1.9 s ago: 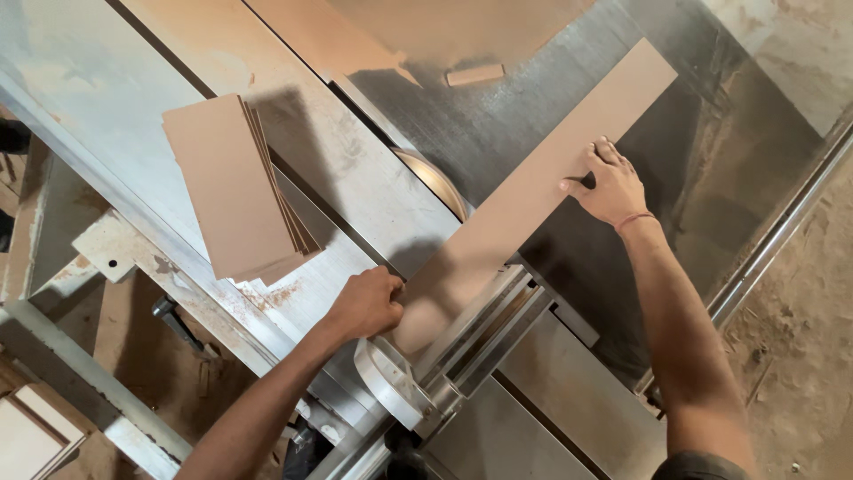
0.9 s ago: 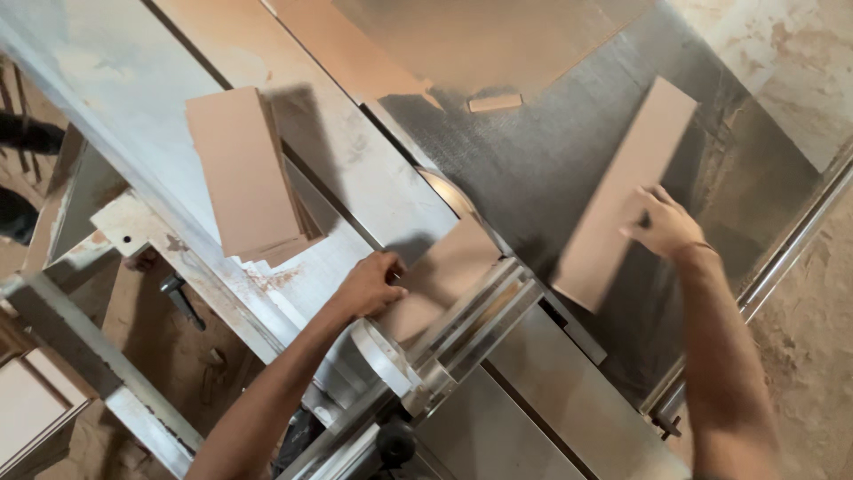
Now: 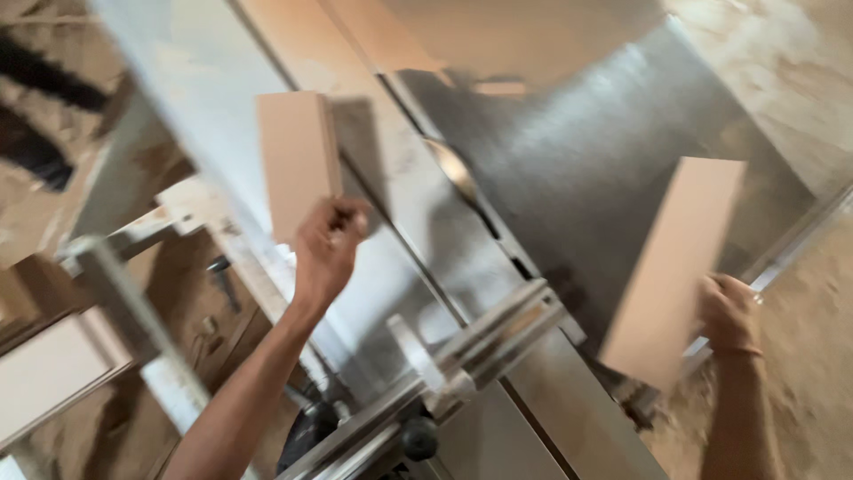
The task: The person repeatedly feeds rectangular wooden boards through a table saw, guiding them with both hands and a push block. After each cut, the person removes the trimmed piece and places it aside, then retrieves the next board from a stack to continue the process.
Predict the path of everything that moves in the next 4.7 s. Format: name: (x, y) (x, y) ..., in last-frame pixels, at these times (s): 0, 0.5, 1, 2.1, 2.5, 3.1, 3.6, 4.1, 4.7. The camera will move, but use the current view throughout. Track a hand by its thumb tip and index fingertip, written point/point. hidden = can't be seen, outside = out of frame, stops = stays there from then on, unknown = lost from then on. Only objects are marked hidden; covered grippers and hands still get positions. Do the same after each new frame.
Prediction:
brown fibreboard strip: (673, 271) (555, 239) (525, 245) (586, 203) (629, 271) (643, 282) (583, 214) (499, 268) (485, 276)
small brown rectangular board: hidden hidden hidden (476, 285) (464, 280) (322, 147) (291, 161) stops
sliding saw table with aluminium fence: (486, 347) (486, 347) (500, 340) (494, 328) (487, 327) (496, 341) (496, 341) (496, 341) (507, 328)
left hand: (362, 222)/(359, 204) (480, 276)/(479, 248) (443, 288)/(442, 276) (437, 296)/(437, 279) (441, 299)/(429, 278) (306, 174)/(296, 152) (361, 221)/(363, 209) (464, 276)/(456, 265) (454, 289)/(440, 277)
right hand: (701, 276)/(692, 290) (658, 231)/(647, 237) (596, 195)/(611, 167) (609, 214)/(633, 175) (650, 271)/(663, 227) (666, 225)/(692, 238) (642, 206)/(651, 195) (594, 252)/(592, 247) (500, 325)/(500, 310)

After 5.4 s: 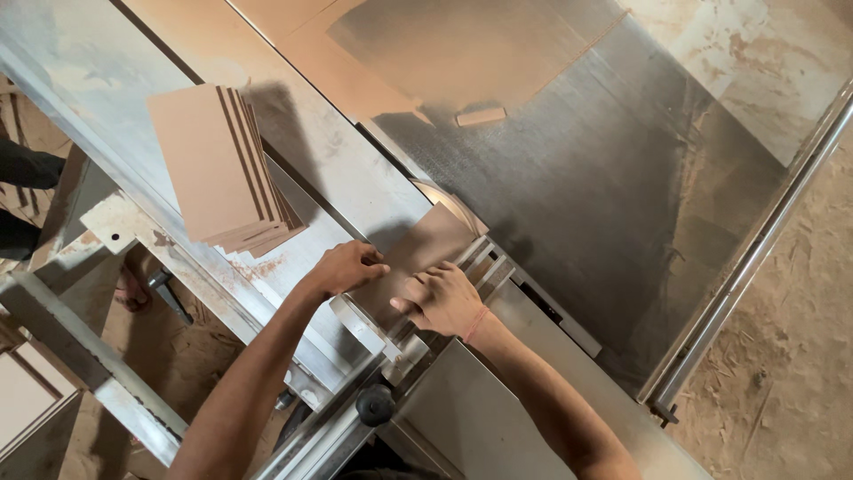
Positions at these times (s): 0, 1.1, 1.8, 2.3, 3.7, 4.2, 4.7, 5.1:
brown fibreboard strip: (420, 260) (223, 182) (237, 191) (53, 161) (89, 79) stops
brown fibreboard strip: hidden hidden hidden hidden (214, 374) (327, 329) (331, 321) (328, 334)
sliding saw table with aluminium fence: (446, 307) (417, 336) (408, 341) (423, 337) (425, 312) (425, 312) (437, 305) (433, 304)
left hand: (384, 272)/(378, 264) (341, 248)/(319, 230) (357, 251)/(319, 211) (265, 190)/(219, 168) (256, 351)/(246, 302) (314, 353)/(318, 309) (314, 353)/(313, 307) (292, 368)/(269, 341)
right hand: (399, 301)/(416, 292) (386, 319)/(386, 310) (388, 317)/(388, 310) (416, 323)/(415, 298) (378, 394)/(383, 355) (354, 384)/(349, 333) (379, 288)/(397, 276) (377, 290)/(397, 281)

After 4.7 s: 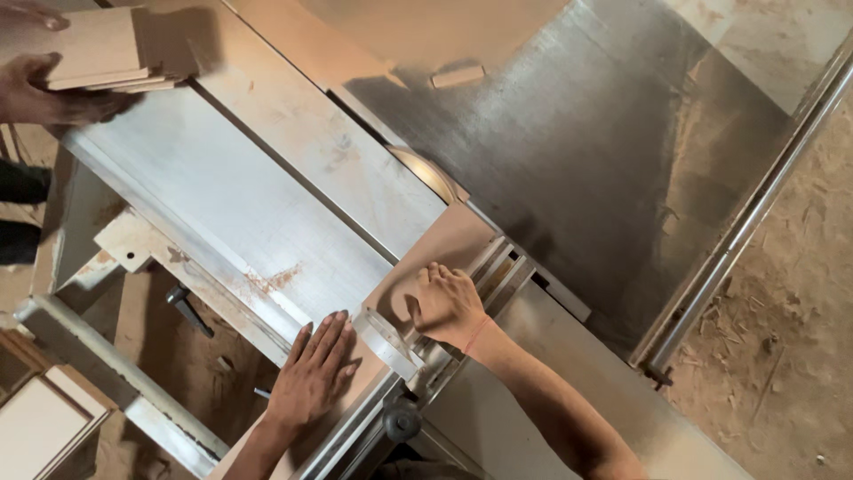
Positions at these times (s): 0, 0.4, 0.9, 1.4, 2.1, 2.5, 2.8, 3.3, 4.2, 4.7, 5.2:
brown fibreboard strip: (367, 336) (363, 348) (278, 319) (279, 279) (574, 162) (545, 158) (547, 146) (542, 143) (637, 110) (654, 116) (535, 117)
small brown rectangular board: hidden hidden hidden hidden hidden hidden hidden hidden (435, 269) (310, 194) (252, 194)
sliding saw table with aluminium fence: (467, 309) (460, 307) (462, 320) (471, 325) (471, 325) (471, 325) (481, 309) (484, 309) (477, 312) (465, 312) (465, 312)
left hand: (352, 368)/(348, 324) (331, 383)/(305, 358) (258, 396)/(242, 411) unknown
right hand: (411, 300)/(427, 287) (409, 302)/(428, 291) (412, 301)/(408, 289) (448, 396)/(447, 335) (569, 221)/(568, 223) (566, 132)/(590, 104) (549, 151)/(575, 118) (543, 162)/(566, 119) (591, 155)/(624, 154) (682, 179)/(668, 185) (556, 173)/(547, 183)

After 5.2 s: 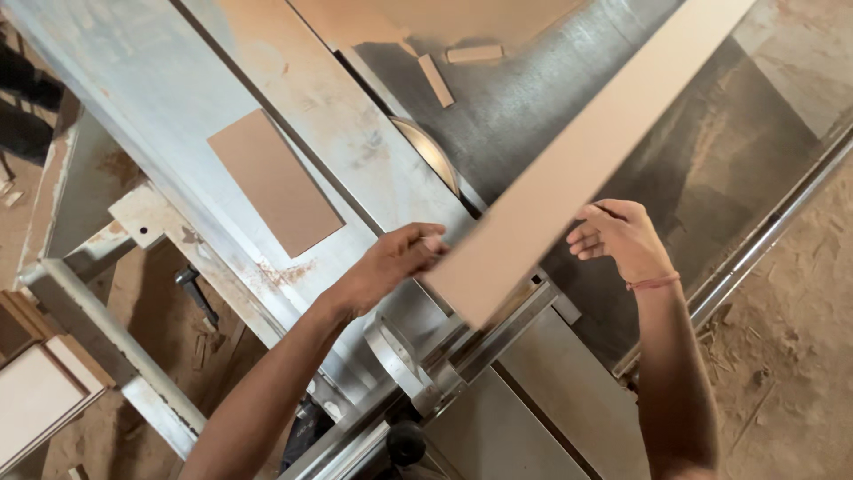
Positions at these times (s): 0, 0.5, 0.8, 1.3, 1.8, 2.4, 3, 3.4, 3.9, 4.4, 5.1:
brown fibreboard strip: (593, 140) (574, 165) (570, 160) (583, 152) (662, 119) (688, 148) (571, 179) (546, 187) (540, 192) (537, 187) (591, 138)
small brown rectangular board: hidden hidden hidden hidden (450, 274) (287, 178) (266, 180) stops
sliding saw table with aluminium fence: (482, 336) (482, 336) (491, 325) (484, 319) (486, 319) (483, 333) (483, 333) (483, 333) (483, 333) (485, 327) (477, 319)
left hand: (423, 247)/(431, 230) (406, 284)/(413, 270) (403, 287)/(411, 278) (402, 290)/(412, 274) (408, 285)/(408, 276) (278, 217)/(260, 195) (436, 262)/(440, 233) (395, 286)/(418, 260) (405, 293)/(396, 278) (409, 293)/(406, 270) (404, 280)/(407, 268)
right hand: (603, 199)/(590, 208) (596, 156)/(620, 128) (578, 177)/(604, 141) (573, 169)/(600, 133) (622, 179)/(640, 158) (687, 194)/(680, 214) (611, 195)/(602, 208) (591, 143)/(619, 116) (566, 175)/(595, 137) (561, 174)/(589, 130) (575, 170)/(602, 124)

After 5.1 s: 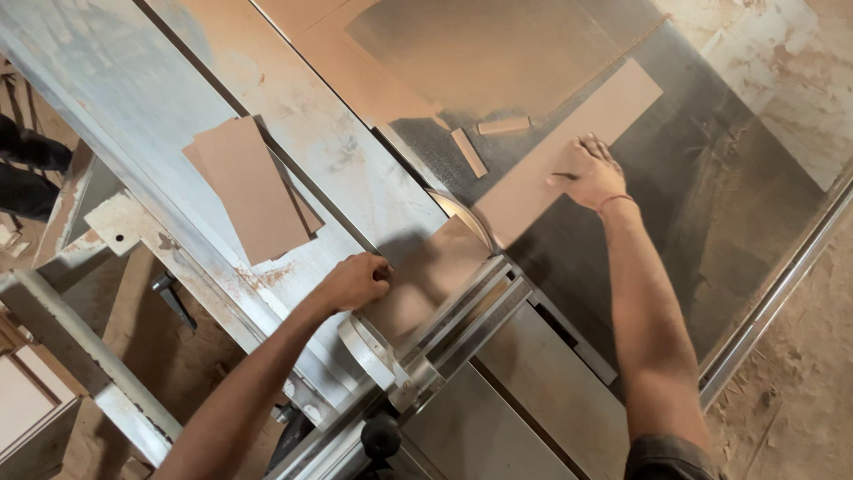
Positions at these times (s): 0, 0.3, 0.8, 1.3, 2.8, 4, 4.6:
brown fibreboard strip: (566, 153) (603, 170) (635, 216) (572, 212) (467, 234) (578, 241) (542, 195)
small brown rectangular board: (424, 280) (418, 276) (287, 196) (171, 144) stops
small brown rectangular board: hidden hidden hidden hidden hidden (352, 201) (225, 171)
sliding saw table with aluminium fence: (456, 327) (454, 327) (407, 334) (407, 334) (457, 328) (446, 331) (446, 331)
left hand: (383, 286)/(387, 276) (394, 289)/(389, 274) (283, 234)/(269, 212) (329, 233)/(335, 230) (392, 303)/(389, 271) (323, 229)/(315, 206) (246, 216)/(238, 206)
right hand: (553, 184)/(577, 141) (595, 200)/(604, 160) (613, 219)/(641, 214) (592, 220)/(588, 224) (528, 202)/(538, 156) (571, 197)/(624, 195) (581, 180)/(600, 157)

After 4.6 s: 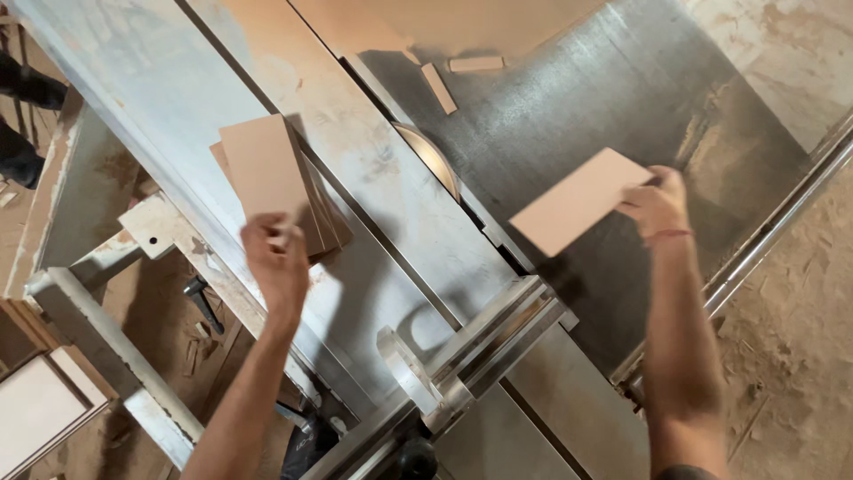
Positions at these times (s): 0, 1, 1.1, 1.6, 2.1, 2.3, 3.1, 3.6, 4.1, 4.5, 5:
brown fibreboard strip: (581, 201) (474, 283) (475, 286) (479, 302) (472, 289) (468, 285) (287, 208) (304, 202) stops
brown fibreboard strip: hidden hidden hidden hidden hidden hidden outside outside outside (184, 462) (386, 350)
sliding saw table with aluminium fence: (486, 343) (486, 343) (495, 339) (495, 336) (491, 334) (495, 333) (500, 347) (499, 339) (498, 330) stops
curved metal flip stop: (408, 369) (408, 369) (408, 369) (408, 369) (408, 369) (408, 369) (408, 369) (423, 358) (438, 347) (449, 339) (434, 355)
left hand: (293, 230)/(285, 220) (426, 303)/(435, 272) (426, 303)/(436, 272) (427, 303)/(434, 270) (426, 296)/(433, 269) (423, 292)/(435, 271) (301, 200)/(275, 185) (145, 287)/(100, 235) (230, 319)/(185, 278) (356, 338)/(338, 291) (378, 357)/(376, 314)
right hand: (630, 190)/(649, 167) (537, 353)/(534, 347) (498, 363)/(495, 356) (482, 358)/(477, 351) (481, 353)/(475, 341) (478, 356)/(472, 344) (490, 330)/(485, 321) unknown

